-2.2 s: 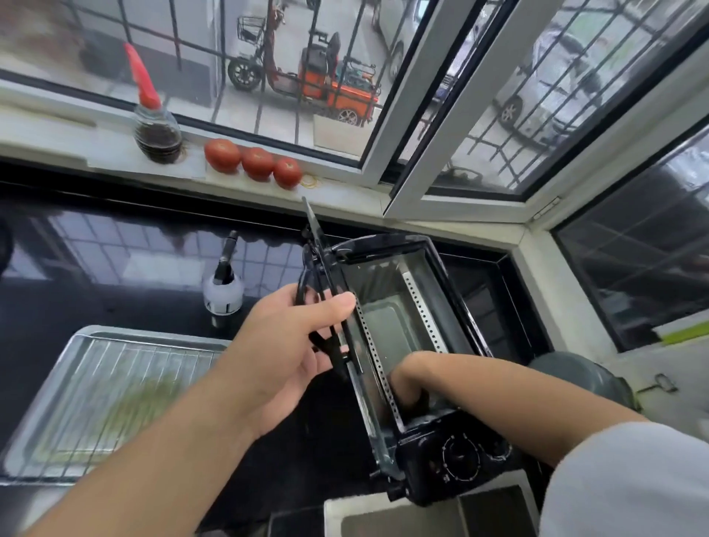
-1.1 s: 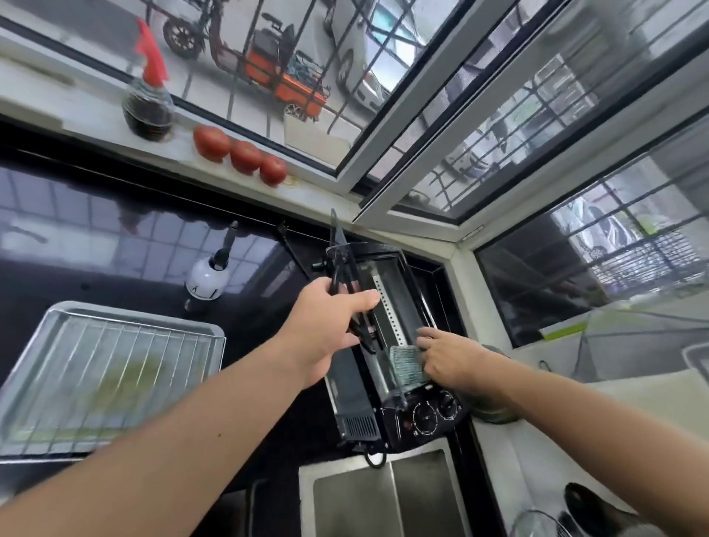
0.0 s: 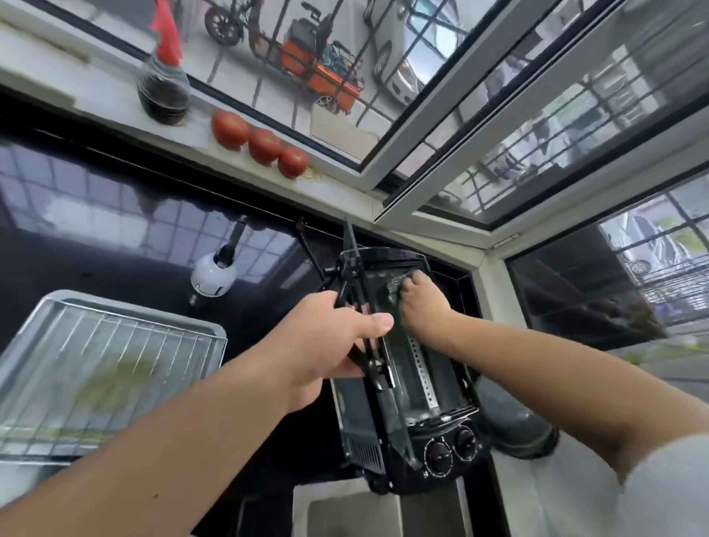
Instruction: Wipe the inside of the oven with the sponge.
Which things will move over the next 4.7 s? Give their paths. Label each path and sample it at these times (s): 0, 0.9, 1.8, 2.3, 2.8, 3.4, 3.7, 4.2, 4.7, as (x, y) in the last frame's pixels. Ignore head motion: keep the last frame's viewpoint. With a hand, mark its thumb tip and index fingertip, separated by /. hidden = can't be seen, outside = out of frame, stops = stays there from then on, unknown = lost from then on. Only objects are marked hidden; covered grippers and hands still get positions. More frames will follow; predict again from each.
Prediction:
black toaster oven: (404, 371) (419, 372) (430, 376) (419, 378) (427, 380) (437, 374) (434, 370) (434, 369) (450, 374)
green striped sponge cloth: (397, 288) (405, 306) (401, 292) (401, 290) (408, 312) (429, 365) (443, 368) (438, 369) (438, 365)
left hand: (393, 320)/(383, 313) (406, 325)/(392, 320) (404, 327)/(387, 324) (398, 329)/(382, 326) (411, 327)/(399, 322) (414, 330)/(402, 326) (420, 327)/(404, 324) (420, 328)/(409, 328) (424, 340)/(410, 338)
right hand: (409, 313)/(414, 303) (425, 339)/(423, 320) (392, 321)/(397, 303) (384, 317)/(394, 292) (394, 341)/(397, 330) (405, 388)/(414, 376) (427, 402)/(428, 394) (421, 400)/(427, 394) (415, 383)/(429, 371)

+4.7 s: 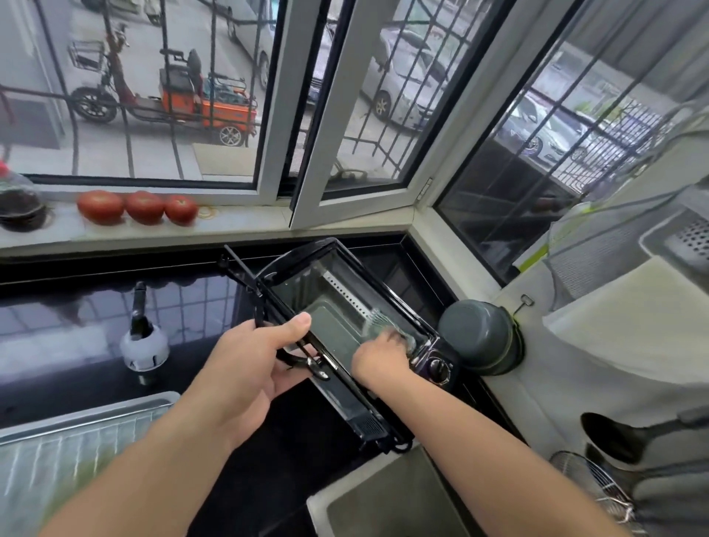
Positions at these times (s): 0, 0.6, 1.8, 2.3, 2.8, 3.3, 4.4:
black toaster oven: (349, 338) (353, 336) (367, 332) (377, 324) (378, 320) stops
green striped sponge cloth: (385, 329) (383, 331) (338, 269) (303, 266) (314, 272) (310, 279) (285, 277)
left hand: (312, 320)/(303, 324) (314, 315)/(308, 315) (305, 321)/(305, 322) (315, 314)/(271, 257) (306, 315)/(279, 269) (300, 319)/(270, 265) (298, 311)/(284, 276)
right hand: (371, 355)/(383, 338) (351, 329)/(351, 331) (327, 287)/(331, 268) (309, 274)/(307, 259) (319, 259)/(318, 274) (320, 270)/(312, 274) (275, 287)/(275, 290)

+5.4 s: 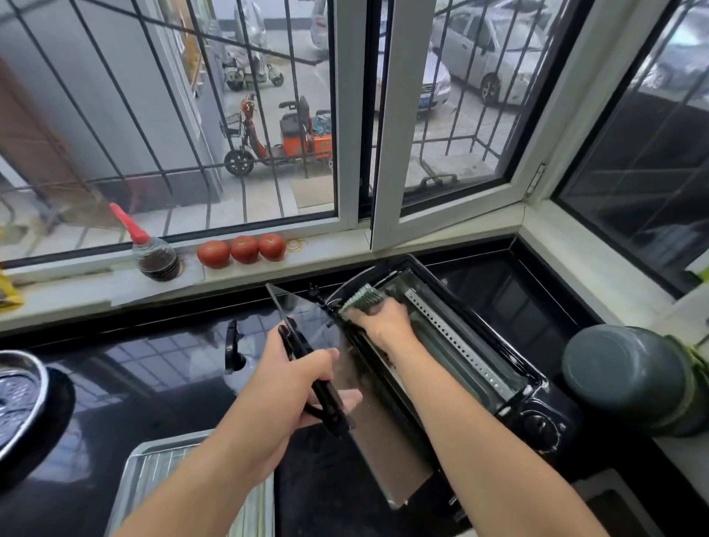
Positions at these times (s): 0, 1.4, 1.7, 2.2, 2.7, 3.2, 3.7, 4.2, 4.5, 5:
green striped sponge cloth: (363, 300) (387, 320) (395, 319) (393, 315) (394, 303) (392, 292) (392, 296) (385, 317) (392, 318) (395, 309)
left hand: (337, 368)/(321, 328) (322, 368)/(311, 329) (330, 362)/(320, 328) (334, 359)/(323, 328) (336, 361)/(326, 333) (333, 360)/(322, 331) (336, 358)/(321, 329) (336, 361)/(319, 328) (334, 364)/(324, 329) (325, 368)/(316, 332)
right hand: (346, 310)/(368, 316) (385, 300)/(378, 305) (397, 320)/(398, 320) (401, 311)/(383, 303) (373, 307)/(374, 299) (380, 296)/(394, 273) (388, 293)/(391, 277) (391, 317)/(387, 311) (392, 324)/(390, 309) (395, 328)/(403, 307)

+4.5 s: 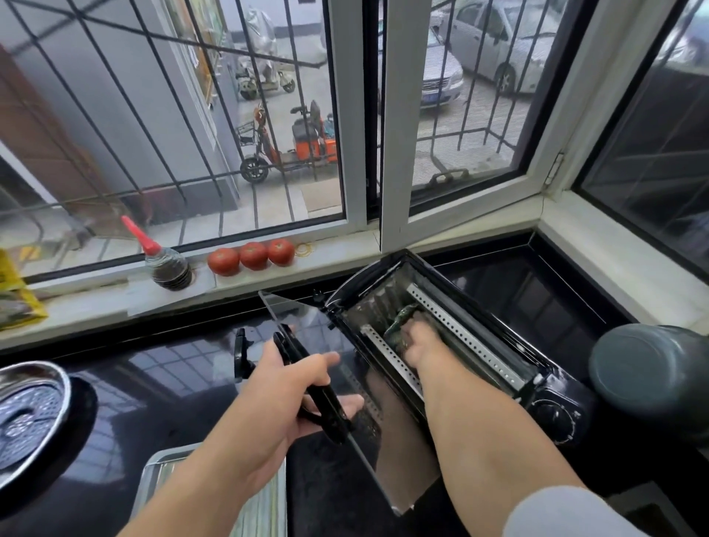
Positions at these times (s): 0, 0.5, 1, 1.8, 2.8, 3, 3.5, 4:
green striped sponge cloth: (403, 321) (406, 312) (404, 318) (399, 322) (390, 321) (388, 322) (376, 310) (362, 315)
left hand: (334, 375)/(323, 339) (325, 379)/(315, 342) (340, 368)/(327, 337) (344, 368)/(333, 329) (347, 369)/(332, 333) (347, 370)/(331, 334) (345, 371)/(331, 336) (349, 366)/(333, 337)
right hand: (403, 327)/(400, 312) (406, 332)/(415, 310) (404, 331)/(407, 305) (391, 331)/(388, 333) (386, 331)/(383, 331) (380, 334)/(379, 338) (385, 316)/(390, 315) (376, 318)/(377, 317)

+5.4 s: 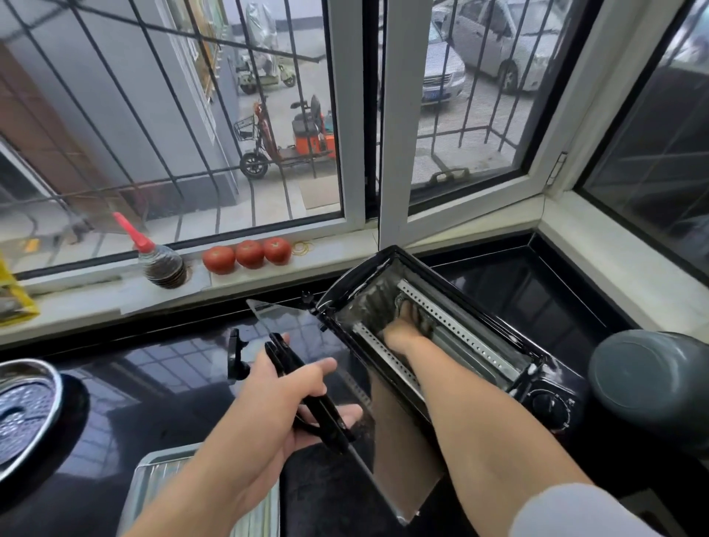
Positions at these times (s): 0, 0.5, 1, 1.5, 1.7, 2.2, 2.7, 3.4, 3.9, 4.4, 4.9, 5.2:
black toaster oven: (438, 349) (436, 348) (428, 349) (431, 345) (430, 348) (421, 350) (399, 373) (396, 435) (455, 408) (458, 391) stops
green striped sponge cloth: (408, 314) (399, 327) (393, 314) (390, 299) (406, 314) hidden hidden (425, 453) (450, 457) (426, 497) (387, 474) (359, 478)
left hand: (329, 384)/(314, 337) (336, 375)/(318, 346) (333, 381)/(315, 352) (341, 379)/(319, 348) (343, 392)/(313, 348) (329, 391)/(308, 337) (317, 432)/(287, 358) outside/(307, 521) outside/(384, 529) (349, 516)/(333, 503) (325, 510)/(343, 497) (322, 514)/(346, 496)
right hand: (386, 328)/(409, 302) (391, 322)/(395, 313) (372, 322)/(374, 312) (375, 318)/(376, 304) (384, 326)/(403, 306) (362, 329)/(360, 345) (415, 387)/(418, 390) (469, 465)/(458, 445) (478, 459)/(474, 443) (412, 531)/(417, 523) (371, 467)/(384, 431) (348, 475)/(358, 436)

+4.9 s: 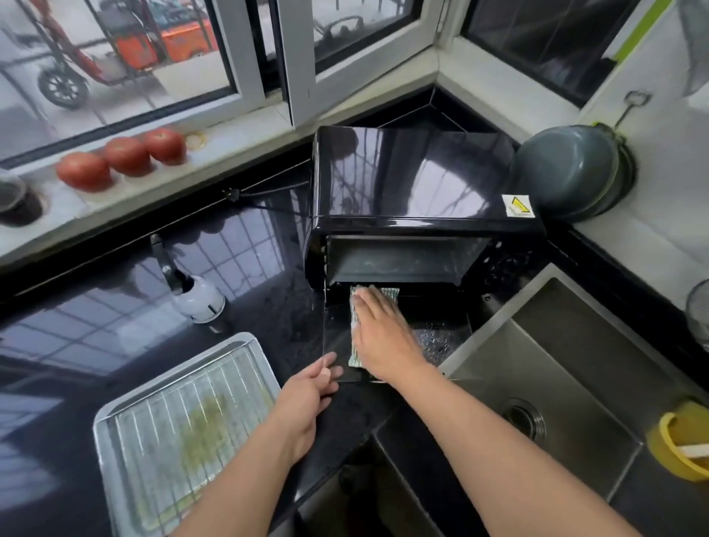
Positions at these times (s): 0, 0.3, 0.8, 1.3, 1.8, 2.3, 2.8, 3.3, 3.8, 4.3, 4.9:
green striped sponge cloth: (371, 321) (349, 333) (349, 338) (440, 325) (448, 326) (464, 352) (462, 359) (360, 320) (344, 334) (381, 347) (489, 399)
left hand: (325, 372)/(338, 355) (324, 376)/(339, 355) (323, 377)/(338, 354) (323, 375)/(336, 352) (324, 375)/(336, 352) (323, 373)/(338, 353) (325, 374)/(339, 353) (325, 372)/(337, 353) (330, 380)/(346, 356) (327, 375)/(337, 353) (278, 452)/(287, 416)
right hand: (356, 320)/(357, 290) (338, 333)/(335, 301) (340, 341)/(335, 305) (440, 323)/(451, 290) (442, 324)/(446, 292) (467, 343)/(479, 314) (440, 372)/(455, 331) (349, 322)/(349, 287) (329, 342)/(336, 305) (363, 350)/(371, 311) (522, 413)/(499, 357)

